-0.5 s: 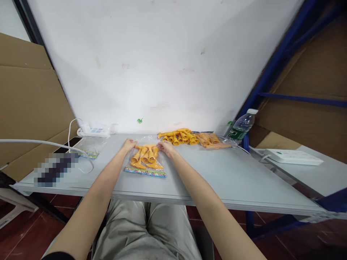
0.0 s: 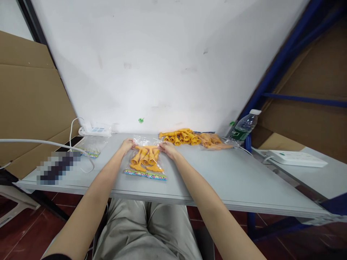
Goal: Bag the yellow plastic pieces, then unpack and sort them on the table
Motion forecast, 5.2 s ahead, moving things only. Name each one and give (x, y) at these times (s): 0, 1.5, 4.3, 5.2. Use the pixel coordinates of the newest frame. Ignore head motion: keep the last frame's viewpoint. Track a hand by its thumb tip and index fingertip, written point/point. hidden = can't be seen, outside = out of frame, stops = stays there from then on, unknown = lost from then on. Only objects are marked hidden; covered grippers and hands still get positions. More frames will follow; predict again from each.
clear bag full of yellow pieces: (145, 160) (143, 161) (210, 136) (212, 137)
left hand: (136, 143)/(135, 141) (143, 140)/(143, 138) (133, 147)/(135, 143) (134, 148)/(137, 146)
right hand: (158, 144)/(161, 144) (155, 151)/(160, 150) (209, 138)/(223, 135) (189, 135)/(190, 127)

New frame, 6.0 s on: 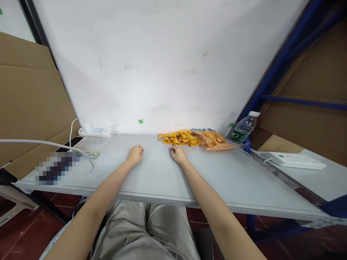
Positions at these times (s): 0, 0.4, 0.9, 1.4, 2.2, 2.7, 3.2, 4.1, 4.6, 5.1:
clear bag with colorful header: (92, 147) (92, 147) (91, 147) (92, 145) (135, 141) (135, 142) (135, 142) (135, 142) (134, 143) (131, 144)
yellow plastic horn piece: hidden hidden hidden hidden hidden hidden hidden (173, 136) (160, 139) (160, 147)
left hand: (140, 153)/(144, 152) (118, 145)/(120, 138) (104, 148)/(102, 142) (104, 143)/(105, 132) (130, 153)/(139, 149) (132, 152)/(138, 148) (132, 151)/(138, 148) (132, 151)/(138, 148) (132, 151)/(137, 148) (129, 148)/(131, 150)
right hand: (173, 150)/(169, 151) (173, 150)/(169, 151) (173, 150)/(169, 150) (173, 150)/(169, 150) (173, 150)/(168, 149) (165, 144)/(164, 139) (165, 143)/(166, 138) (173, 133)/(172, 127) (166, 140)/(167, 136) (164, 148)/(166, 145)

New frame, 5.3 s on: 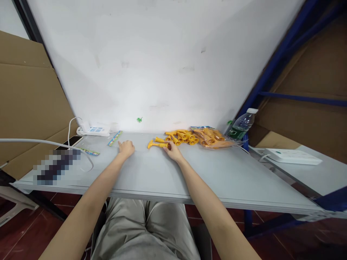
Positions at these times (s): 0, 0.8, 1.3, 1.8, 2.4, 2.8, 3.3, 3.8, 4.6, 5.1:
clear bag with colorful header: (130, 142) (132, 143) (137, 145) (137, 144) (136, 144) (137, 144) (139, 144) (139, 145) (138, 145) (134, 143)
yellow plastic horn piece: (159, 145) (155, 146) (153, 149) (148, 147) (140, 144) (138, 145) (137, 146) (136, 146) (136, 146) (131, 145)
left hand: (131, 146)/(133, 147) (144, 147)/(144, 146) (145, 146)/(145, 147) (128, 148)/(129, 145) (128, 147)/(130, 143) (128, 146)/(130, 142) (123, 146)/(125, 142) (121, 149)/(124, 143) (126, 148)/(132, 144) (123, 148)/(126, 141)
right hand: (163, 147)/(163, 143) (159, 150)/(159, 145) (155, 153)/(155, 148) (152, 151)/(152, 145) (144, 149)/(145, 147) (141, 150)/(143, 149) unknown

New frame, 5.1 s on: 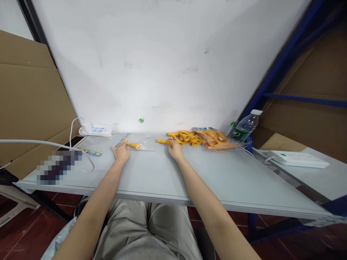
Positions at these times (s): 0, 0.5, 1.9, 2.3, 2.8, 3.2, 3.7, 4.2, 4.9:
clear bag with colorful header: (136, 144) (136, 143) (135, 143) (136, 144) (142, 148) (142, 148) (142, 147) (142, 146) (136, 146)
yellow plastic horn piece: (133, 146) (131, 145) (131, 144) (133, 145) (139, 149) (140, 150) (141, 150) (140, 150) (134, 149)
yellow plastic horn piece: (164, 142) (166, 152) (168, 142) (163, 144) (157, 146) (149, 146) (143, 142) (142, 141) (134, 141)
left hand: (125, 148)/(128, 141) (125, 147)/(126, 141) (126, 148)/(126, 142) (126, 150)/(128, 141) (133, 149)/(137, 147) (134, 148)/(138, 147) (135, 148)/(138, 148) (137, 143)/(138, 140) (130, 144)/(129, 140)
right hand: (170, 145)/(167, 140) (168, 144)/(167, 147) (170, 145)/(171, 144) (166, 148)/(166, 144) (161, 149)/(162, 147) (152, 151)/(152, 146) (146, 144)/(147, 142) (160, 141)/(157, 139) (167, 143)/(163, 140)

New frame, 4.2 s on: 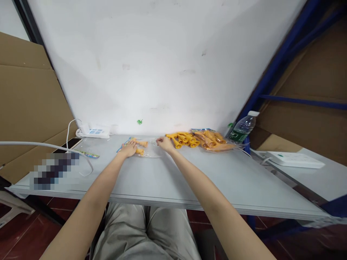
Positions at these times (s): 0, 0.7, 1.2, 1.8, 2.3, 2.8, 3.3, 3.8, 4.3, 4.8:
yellow plastic horn piece: (140, 143) (132, 143) (133, 143) (133, 143) (135, 143) (141, 146) (141, 147) (140, 148) (140, 148) (137, 143)
yellow plastic horn piece: (166, 141) (164, 142) (159, 141) (162, 150) (164, 143) (157, 147) (152, 147) (151, 147) (148, 147) (143, 147)
left hand: (135, 145)/(136, 142) (128, 146)/(127, 142) (128, 146)/(127, 143) (127, 146)/(127, 142) (130, 147)/(129, 143) (137, 149)/(138, 144) (136, 150)/(138, 144) (136, 150)/(138, 145) (135, 150)/(136, 145) (135, 148)/(132, 140)
right hand: (158, 143)/(155, 141) (166, 145)/(161, 142) (160, 142)/(157, 141) (167, 151)/(163, 149) (171, 146)/(168, 147) (163, 150)/(162, 152) (159, 148)/(159, 151) (158, 149)/(159, 152) (157, 149)/(157, 152) (150, 148)/(149, 146)

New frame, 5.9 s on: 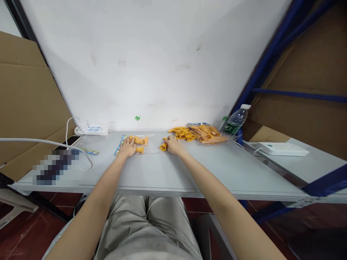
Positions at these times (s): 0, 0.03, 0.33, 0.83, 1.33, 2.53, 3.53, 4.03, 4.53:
yellow plastic horn piece: (164, 146) (164, 146) (166, 141) (159, 140) (158, 139) (144, 146) (142, 144) stops
yellow plastic horn piece: hidden hidden hidden hidden hidden (178, 136) (178, 136) (178, 135) (166, 136)
right hand: (168, 145)/(164, 143) (168, 145)/(165, 143) (173, 143)/(170, 143) (167, 141)/(164, 142) (164, 142)/(162, 142) (149, 148)/(152, 149) (154, 142)/(151, 141) (175, 140)/(174, 136) (169, 141)/(163, 138)

